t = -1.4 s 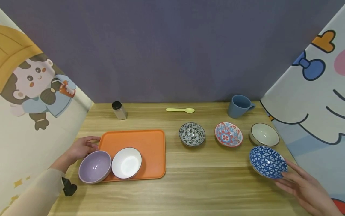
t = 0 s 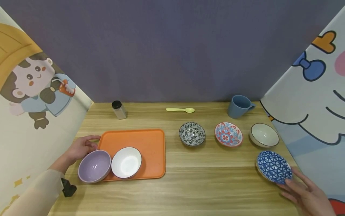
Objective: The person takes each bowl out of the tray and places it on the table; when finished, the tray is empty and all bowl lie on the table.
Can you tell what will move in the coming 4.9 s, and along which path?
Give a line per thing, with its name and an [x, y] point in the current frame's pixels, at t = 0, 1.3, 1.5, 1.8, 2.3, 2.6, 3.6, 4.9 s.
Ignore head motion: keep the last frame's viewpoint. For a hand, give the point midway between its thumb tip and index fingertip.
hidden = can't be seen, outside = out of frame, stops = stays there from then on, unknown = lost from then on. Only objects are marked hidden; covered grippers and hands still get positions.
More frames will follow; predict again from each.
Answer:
right hand: [294, 173] [240, 141] [213, 137] [179, 139] [153, 148] [144, 152] [136, 158] [135, 159]

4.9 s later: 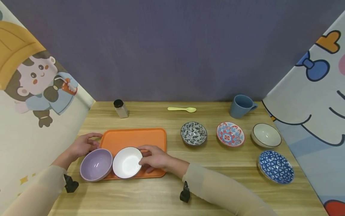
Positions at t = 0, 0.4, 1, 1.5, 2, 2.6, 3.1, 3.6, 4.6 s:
white bowl with dark rim: [128, 163] [128, 162] [127, 165] [127, 165] [134, 158] [173, 145] [214, 151] [231, 166] [236, 170]
right hand: [137, 157] [136, 158] [137, 159] [137, 158] [145, 153] [187, 142] [231, 151] [248, 168] [254, 175]

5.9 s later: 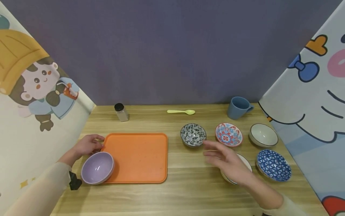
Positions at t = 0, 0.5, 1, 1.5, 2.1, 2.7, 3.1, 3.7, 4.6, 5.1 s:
purple bowl: [98, 168] [98, 168] [98, 168] [98, 168] [98, 168] [98, 168] [100, 169] [111, 167] [158, 155] [177, 159]
right hand: [207, 151] [145, 156] [127, 159] [119, 159] [113, 162] [107, 164] [110, 165] [122, 160] [170, 152] [189, 158]

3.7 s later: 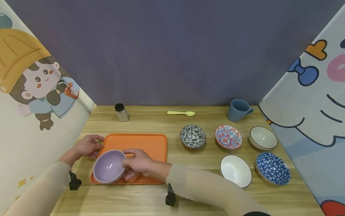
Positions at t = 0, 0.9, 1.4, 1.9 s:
purple bowl: [110, 167] [157, 156] [176, 160] [188, 167]
right hand: [121, 161] [170, 153] [189, 160] [200, 166]

